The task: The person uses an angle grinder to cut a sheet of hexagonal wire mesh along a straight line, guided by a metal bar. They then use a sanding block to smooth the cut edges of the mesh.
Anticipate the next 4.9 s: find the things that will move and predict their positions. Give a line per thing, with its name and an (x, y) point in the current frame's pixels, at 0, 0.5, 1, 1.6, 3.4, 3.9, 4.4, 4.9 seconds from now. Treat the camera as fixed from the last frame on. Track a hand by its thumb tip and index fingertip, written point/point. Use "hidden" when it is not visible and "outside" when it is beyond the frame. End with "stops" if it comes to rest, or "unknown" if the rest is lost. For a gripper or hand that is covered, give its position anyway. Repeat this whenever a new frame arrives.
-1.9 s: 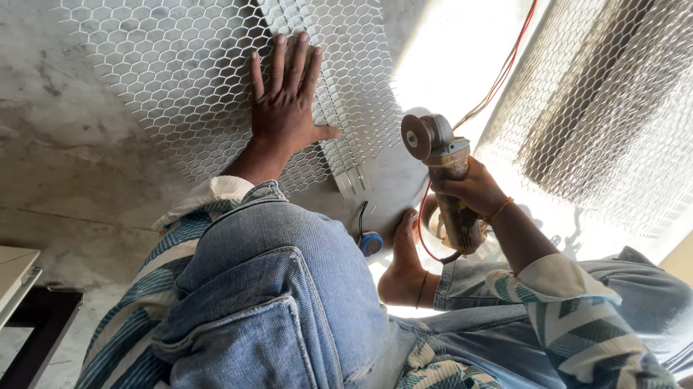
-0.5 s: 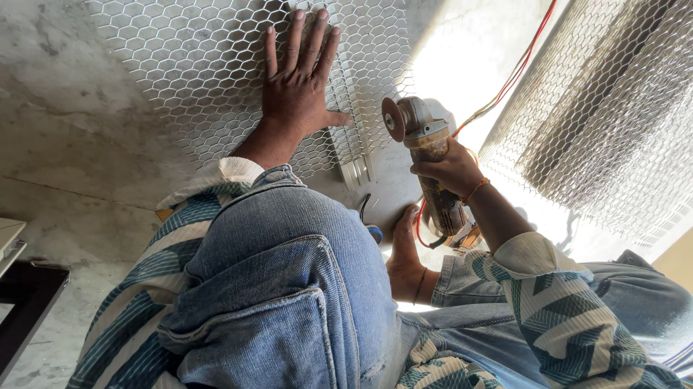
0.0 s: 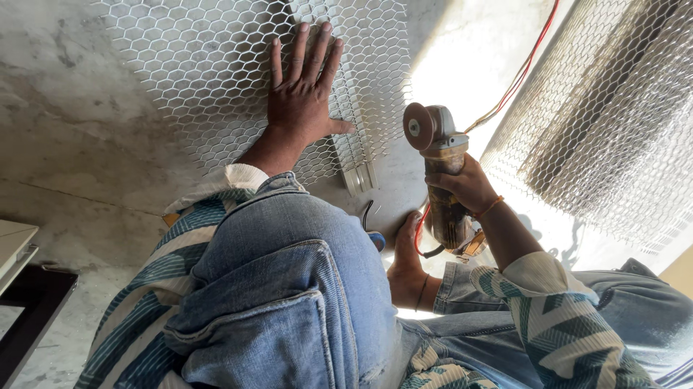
angle grinder: (444, 173) (463, 170) (427, 147) (425, 142) (510, 135) (510, 213) (430, 174) (425, 94)
hexagonal wire mesh sheet: (265, 65) (260, 63) (257, 69) (258, 70) hidden (255, 173) (266, 175) (288, 115)
left hand: (352, 133)/(337, 38) (351, 152)/(341, 77) (351, 131)/(327, 41) (353, 130)/(330, 40) unknown
right hand: (428, 181)/(431, 166) (445, 178)/(449, 159) (411, 155)/(418, 137) (407, 151)/(414, 133) (485, 148)/(492, 125) (481, 219)/(485, 193) (409, 186)/(413, 163) (402, 102)/(404, 87)

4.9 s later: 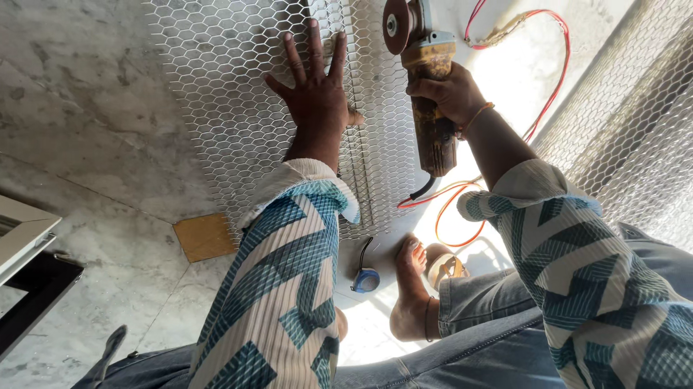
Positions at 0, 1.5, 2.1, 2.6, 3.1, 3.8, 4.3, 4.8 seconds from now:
angle grinder: (430, 82) (432, 61) (436, 55) (438, 16) stops
hexagonal wire mesh sheet: (292, 86) (314, 74) stops
left hand: (365, 121)/(342, 25) (366, 73)/outside (369, 75)/outside (382, 93)/(364, 3) (382, 93)/(363, 4) (385, 92)/(366, 0) (384, 91)/outside (380, 90)/(367, 6)
right hand: (406, 87)/(410, 74) (416, 65)/(419, 56) (420, 61)/(423, 50) (419, 16)/(420, 11) stops

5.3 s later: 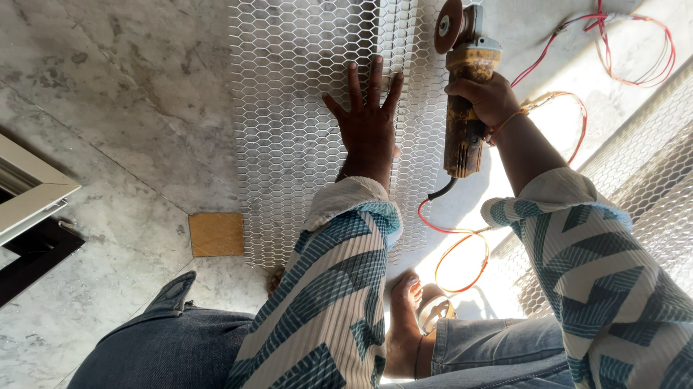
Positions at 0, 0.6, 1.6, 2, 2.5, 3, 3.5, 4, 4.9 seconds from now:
angle grinder: (468, 89) (471, 75) (471, 55) (471, 55) (472, 41) (476, 30) (471, 38) (467, 36) (523, 73)
left hand: (390, 135)/(406, 62) (398, 148)/(403, 67) (397, 148)/(406, 68) (397, 146)/(406, 65) (397, 146)/(407, 62) (399, 144)/(408, 60) (400, 153)/(406, 64) (400, 156)/(405, 66) (404, 160)/(411, 75)
right hand: (450, 87)/(452, 82) (452, 74)/(455, 67) (452, 54)/(456, 48) (451, 53)/(454, 47) (451, 38)/(454, 33) (454, 26)/(457, 25) (459, 32)/(449, 36) (455, 24)/(442, 29) (525, 65)/(501, 53)

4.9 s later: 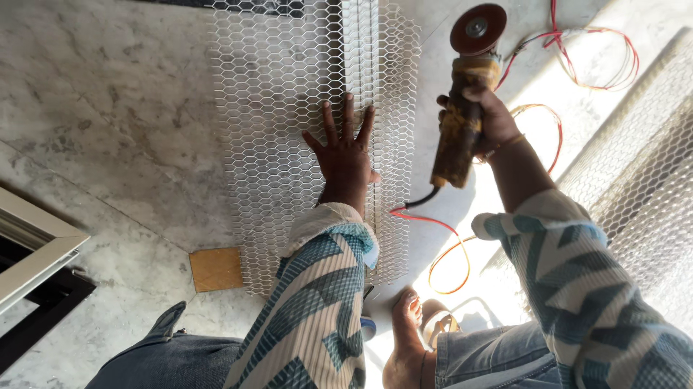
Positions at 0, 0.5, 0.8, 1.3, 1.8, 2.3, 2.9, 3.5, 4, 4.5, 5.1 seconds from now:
angle grinder: (468, 95) (499, 144) (533, 159) (636, 207) (634, 198) (639, 209) (636, 207) (645, 196) (592, 166) (402, 120) (379, 107)
hexagonal wire mesh sheet: (316, 143) (297, 122) (294, 128) (299, 128) (298, 125) (287, 111) (284, 110) (230, 127) (235, 123) (257, 121) (248, 112)
narrow wire mesh strip: hidden hidden hidden (391, 134) (403, 134) (438, 184) (438, 184) (438, 184) (438, 184) (438, 184) (443, 164)
left hand: (378, 180)/(372, 104) (326, 132)/(345, 77) (354, 159)/(371, 131) (388, 184)/(405, 164) (403, 157)/(408, 128) (359, 148)/(333, 94) (332, 164)/(321, 102) (279, 193)/(288, 144) (320, 147)/(307, 93) (356, 172)/(334, 100) (346, 170)/(321, 102)
right hand: (464, 89)/(448, 78) (497, 148)/(477, 137) (530, 163)/(515, 143) (615, 213)/(596, 192) (621, 212)/(599, 193) (630, 225)/(619, 185) (614, 224)/(615, 183) (601, 204)/(621, 169) (568, 147)/(572, 113) (402, 112)/(385, 108) (373, 97)/(360, 101)

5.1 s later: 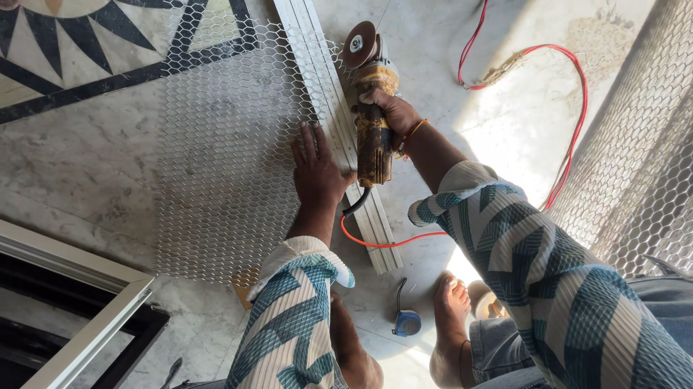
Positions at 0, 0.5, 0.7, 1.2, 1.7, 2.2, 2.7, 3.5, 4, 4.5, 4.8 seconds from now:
angle grinder: (374, 103) (391, 98) (398, 87) (398, 80) (386, 95) (384, 94) (384, 93) (421, 98) (598, 116) (524, 170) (489, 207)
narrow wire mesh strip: (448, 143) (456, 127) (474, 111) (479, 76) stops
left hand: (359, 175)/(314, 116) (363, 176)/(314, 122) (363, 176)/(314, 123) (363, 176)/(315, 124) (364, 176)/(316, 124) (367, 175)/(317, 121) (368, 175)/(318, 121) (368, 171)/(318, 118) (450, 183)/(438, 135) (540, 271)/(548, 251) (522, 277)/(481, 254)
right hand: (363, 94)/(354, 102) (373, 92)/(377, 97) (381, 82)/(383, 87) (378, 78)/(379, 72) (365, 95)/(370, 91) (361, 95)/(368, 93) (360, 94)/(369, 88) (404, 101)/(401, 93) (592, 133)/(568, 108) (524, 183)/(499, 175) (493, 213)/(469, 198)

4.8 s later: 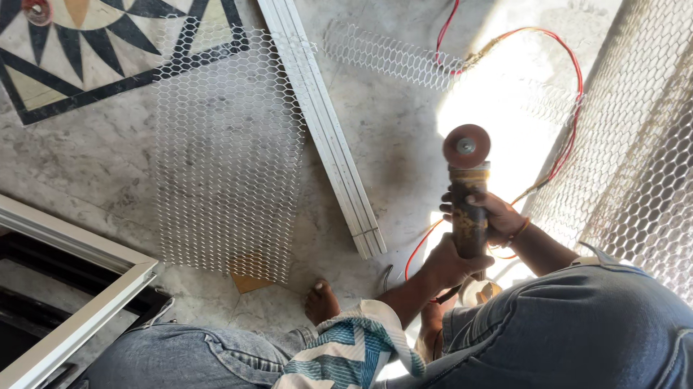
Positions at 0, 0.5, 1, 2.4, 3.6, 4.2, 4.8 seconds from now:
angle grinder: (469, 194) (457, 175) (464, 171) (451, 181) stops
hexagonal wire mesh sheet: (230, 151) (230, 151) (231, 146) (233, 110) outside (1, 381) (35, 337)
left hand: (496, 259)/(462, 241) (474, 242)/(449, 214) (304, 189)/(268, 149) (347, 260)/(278, 209) (295, 335)/(284, 261) (293, 291)/(272, 248) (269, 251)/(249, 207)
right hand: (468, 198)/(449, 186) (451, 207)/(460, 168) (469, 205)/(486, 171) (349, 143)/(336, 91) (352, 299)/(307, 234) (355, 276)/(342, 231) (332, 293)/(304, 193)

